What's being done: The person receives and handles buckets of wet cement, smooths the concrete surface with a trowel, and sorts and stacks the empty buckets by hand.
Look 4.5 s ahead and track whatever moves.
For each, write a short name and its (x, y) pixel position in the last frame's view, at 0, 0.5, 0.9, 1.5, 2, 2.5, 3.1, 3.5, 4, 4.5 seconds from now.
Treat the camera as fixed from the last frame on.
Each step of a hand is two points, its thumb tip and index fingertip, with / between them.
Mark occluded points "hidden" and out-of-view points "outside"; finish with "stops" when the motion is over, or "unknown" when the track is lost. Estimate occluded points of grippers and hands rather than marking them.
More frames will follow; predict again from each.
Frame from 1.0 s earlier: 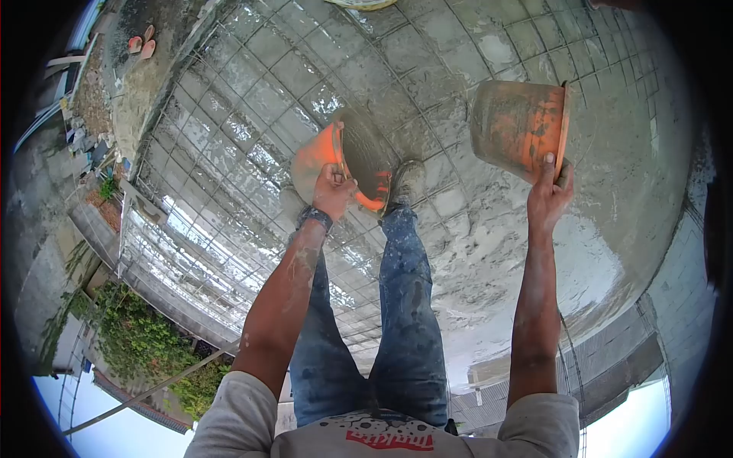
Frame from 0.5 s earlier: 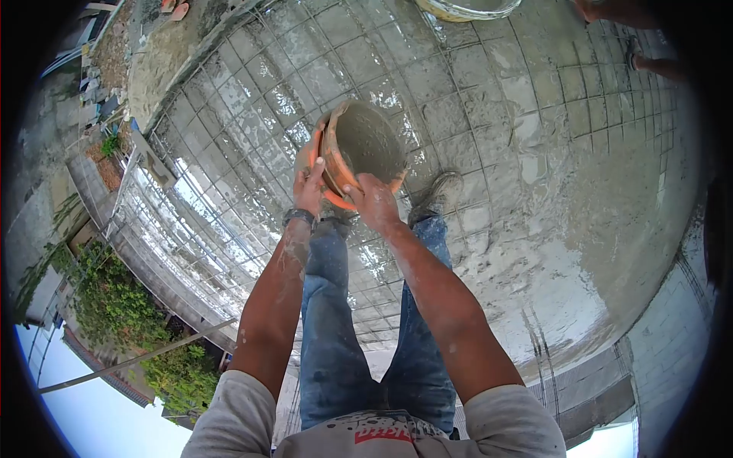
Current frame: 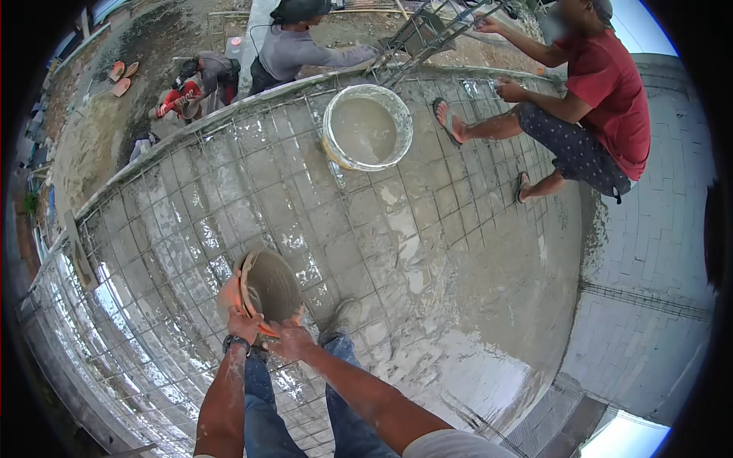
orange cement-stained bucket: (246, 295) (247, 298) (253, 300) (298, 302) (316, 290) (332, 280) (320, 275) (292, 284) (282, 290) (294, 289)
orange cement-stained bucket: (267, 290) (251, 292) (258, 294) (306, 301) (323, 288) (347, 279) (332, 271) (311, 286) (299, 289) (311, 295)
grey cement-coated bucket: hidden hidden hidden hidden (472, 139) (418, 209) (412, 212) (354, 274) (321, 292) (348, 300)
left hand: (262, 316)/(244, 311) (234, 318)/(219, 309) (239, 319)/(223, 310) (286, 317)/(270, 304) (302, 309)/(284, 295) (346, 295)/(326, 286) (327, 285)/(305, 282) (304, 294)/(291, 298) (303, 312)/(284, 315) (310, 319)/(288, 300)
right hand: (270, 345)/(276, 319) (313, 325)/(324, 318) (322, 333)/(329, 328) (374, 327)/(378, 324) (406, 292)/(411, 289) (417, 234)/(429, 220) (411, 232)/(417, 228) (349, 294)/(355, 292) (296, 324)/(304, 319) (316, 325)/(315, 320)

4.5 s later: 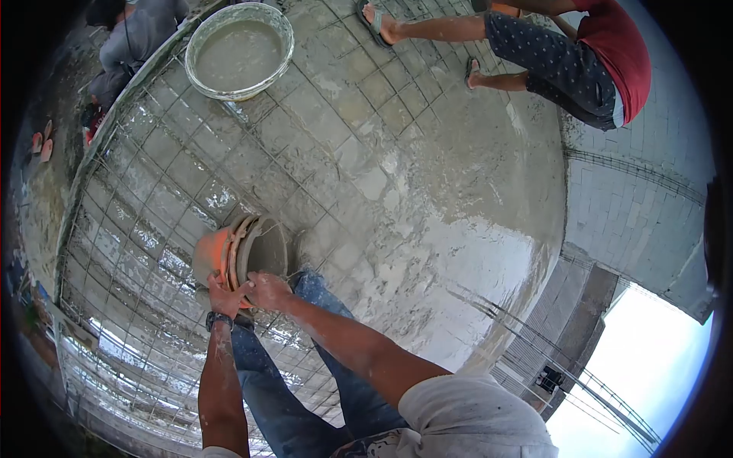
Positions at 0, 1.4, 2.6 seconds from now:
orange cement-stained bucket: (220, 258) (214, 242) (187, 247)
grey cement-coated bucket: (261, 253) (229, 217) (187, 236)
bright orange bucket with wire handle: hidden (319, 130) (215, 208)
left hand: (246, 283)/(220, 271) (218, 235)/(200, 230) (212, 238)/(188, 254)
right hand: (250, 288)/(251, 281) (333, 135)/(339, 137) (229, 263)/(233, 232)

